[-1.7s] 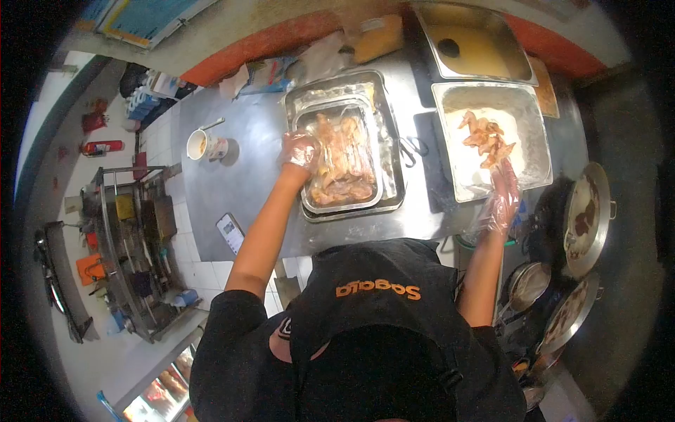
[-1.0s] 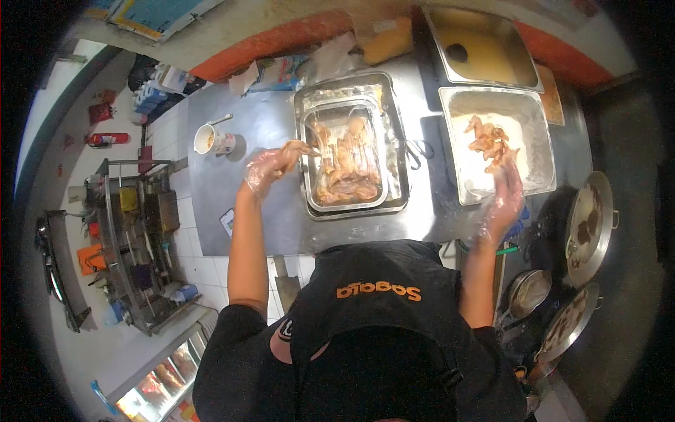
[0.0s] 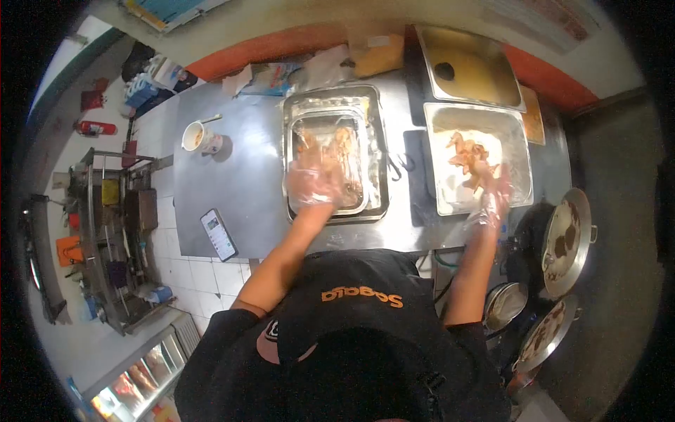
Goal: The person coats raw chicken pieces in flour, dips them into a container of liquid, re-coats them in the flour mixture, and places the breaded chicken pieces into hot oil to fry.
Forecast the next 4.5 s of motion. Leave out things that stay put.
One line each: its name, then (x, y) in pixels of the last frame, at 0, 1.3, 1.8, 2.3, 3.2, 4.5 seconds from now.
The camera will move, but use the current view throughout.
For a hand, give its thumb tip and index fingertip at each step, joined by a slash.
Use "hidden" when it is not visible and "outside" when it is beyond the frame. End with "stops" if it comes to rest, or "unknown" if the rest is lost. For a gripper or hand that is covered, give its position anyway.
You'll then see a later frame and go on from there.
foil tray of marinated chicken wings: (330, 160) (284, 177) (253, 203) (322, 175) hidden hidden
foil tray of pink raw chicken: hidden (341, 137) (328, 153) (395, 142) (335, 156) (335, 156)
left hand: (333, 164)/(319, 145) (248, 187)/(247, 177) (225, 220)/(223, 212) (295, 175)/(297, 168) (268, 192)/(291, 162) (481, 168)/(477, 167)
right hand: (484, 168)/(500, 167) (338, 177)/(344, 168) (353, 181)/(354, 170) (425, 188)/(427, 162) (406, 181)/(408, 168) (477, 165)/(476, 159)

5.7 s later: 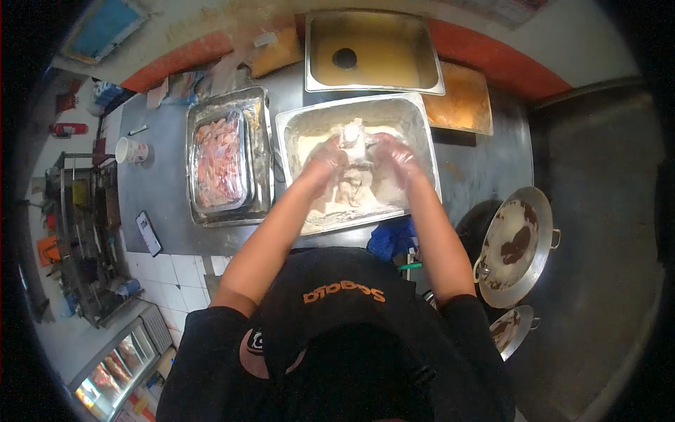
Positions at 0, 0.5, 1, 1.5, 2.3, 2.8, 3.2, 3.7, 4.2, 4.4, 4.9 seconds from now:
left hand: (347, 156)/(353, 145) (347, 161)/(335, 147) (350, 162)/(345, 153) (350, 150)/(355, 150) (351, 122)/(345, 118) (344, 165)/(338, 157) (326, 164)/(323, 144) (322, 166)/(322, 153) (323, 165)/(321, 156) (320, 155)/(322, 144) (329, 159)/(328, 151)
right hand: (379, 144)/(373, 140) (367, 143)/(363, 145) (368, 150)/(367, 147) (371, 138)/(365, 138) (354, 125)/(366, 124) (360, 168)/(363, 163) (379, 163)/(385, 155) (381, 163)/(385, 154) (372, 159)/(377, 145) (369, 158)/(373, 144) (376, 151)/(377, 144)

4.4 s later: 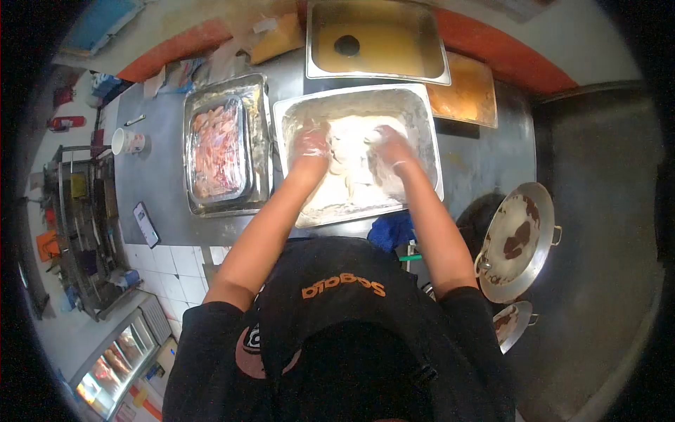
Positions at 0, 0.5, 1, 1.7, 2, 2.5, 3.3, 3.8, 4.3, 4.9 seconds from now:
handful of floured chicken pieces: hidden hidden hidden (323, 123) (323, 101) (318, 120) (310, 127) (317, 127) (360, 32) hidden
handful of floured chicken pieces: hidden hidden (377, 123) (371, 122) (394, 114) (380, 124) (372, 129) (377, 123) (402, 36) hidden
left hand: (321, 143)/(323, 132) (330, 148)/(329, 140) (329, 134)/(329, 129) (334, 136)/(327, 125) (324, 116)/(316, 96) (320, 132)/(312, 116) (314, 137)/(309, 120) (322, 140)/(311, 120) (358, 41)/(353, 31) (373, 60)/(371, 60)
right hand: (371, 147)/(376, 133) (379, 140)/(379, 133) (380, 132)/(382, 122) (381, 131)/(382, 121) (401, 124)/(407, 114) (391, 132)/(392, 122) (367, 128)/(378, 124) (383, 126)/(389, 120) (410, 35)/(414, 29) (388, 56)/(391, 55)

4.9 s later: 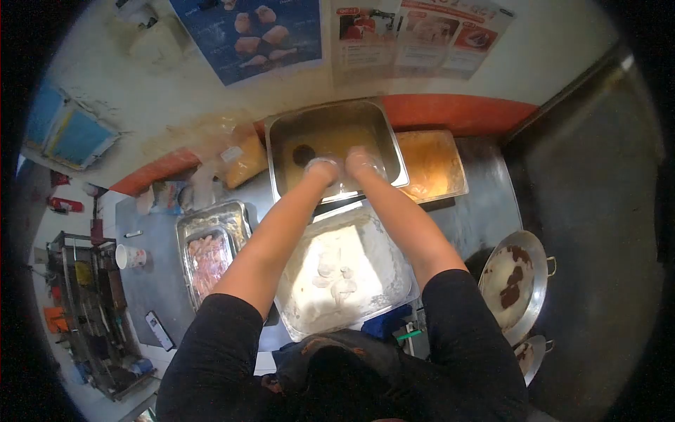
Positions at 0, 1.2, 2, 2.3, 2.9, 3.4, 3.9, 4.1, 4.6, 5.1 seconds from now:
handful of floured chicken pieces: hidden (312, 151) (313, 156) (313, 154) (301, 260) (297, 259) stops
handful of floured chicken pieces: hidden (352, 140) (355, 148) (354, 149) (350, 257) (345, 265) (360, 271) (366, 273) stops
left hand: (334, 175)/(333, 173) (311, 140)/(319, 144) (305, 148)/(316, 149) (307, 146)/(315, 149) (300, 267)/(297, 259) (301, 255)/(300, 245) (325, 271)/(321, 268) (322, 266)/(321, 261) (320, 265)/(317, 260) (328, 262)/(319, 253)
right hand: (349, 161)/(352, 158) (357, 131)/(358, 128) (359, 138)/(360, 135) (360, 138)/(360, 136) (352, 251)/(356, 249) (343, 255)/(341, 253) (355, 260)/(352, 255) (357, 260)/(356, 255) (367, 256)/(368, 253) (362, 256)/(363, 252)

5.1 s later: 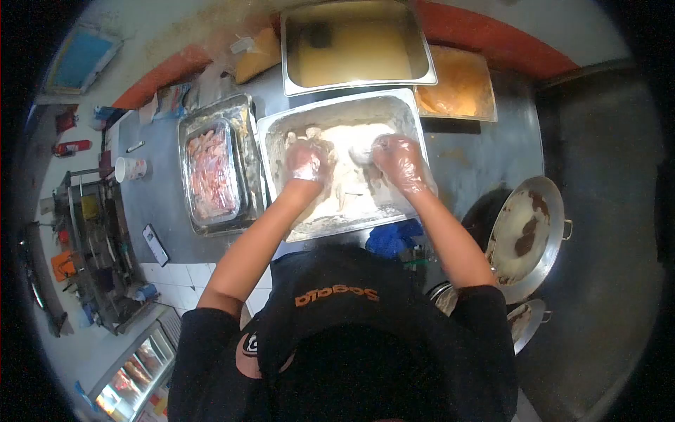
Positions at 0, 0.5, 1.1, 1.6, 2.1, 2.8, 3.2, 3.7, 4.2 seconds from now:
floured chicken wing: (328, 156) (325, 71) (330, 57) (334, 47) (336, 130) stops
floured chicken wing: (362, 154) (369, 77) (376, 58) (381, 46) (369, 126) (370, 136) stops
floured chicken wing: hidden hidden hidden hidden hidden hidden (313, 172) (330, 87) hidden
floured chicken wing: hidden hidden hidden hidden hidden hidden (362, 166) (376, 83) hidden
left hand: (337, 156)/(328, 145) (326, 76)/(323, 63) (333, 52)/(334, 50) (333, 41)/(332, 38) (333, 125)/(334, 108) (319, 184)/(317, 181) (307, 161)/(305, 159) (318, 94)/(314, 83) (334, 58)/(336, 56)
right hand: (377, 149)/(378, 146) (398, 75)/(402, 74) (380, 63)/(383, 58) (382, 41)/(394, 34) (370, 110)/(369, 110) (362, 179)/(365, 176) (371, 159)/(372, 153) (390, 85)/(394, 78) (380, 52)/(386, 53)

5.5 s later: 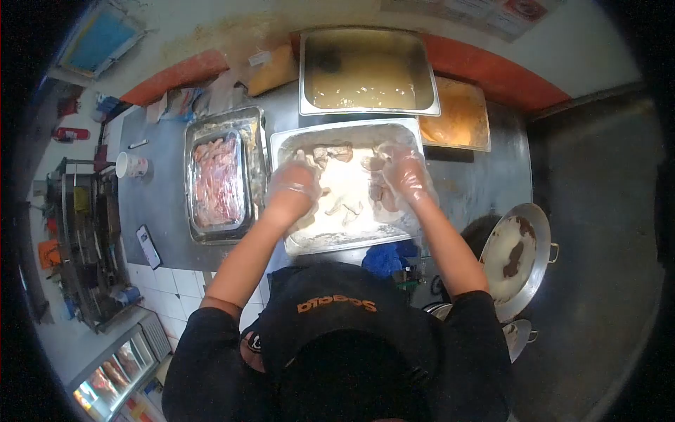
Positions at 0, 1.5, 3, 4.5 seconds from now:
floured chicken wing: (306, 164) (305, 180) stops
floured chicken piece: (344, 206) (349, 196) (358, 60) hidden
left hand: (312, 182)/(308, 176) (352, 195)/(346, 184) (359, 50)/(350, 52) (331, 184)/(336, 183)
right hand: (384, 162)/(384, 157) (387, 186)/(390, 179) (396, 63)/(402, 58) (345, 156)/(352, 162)

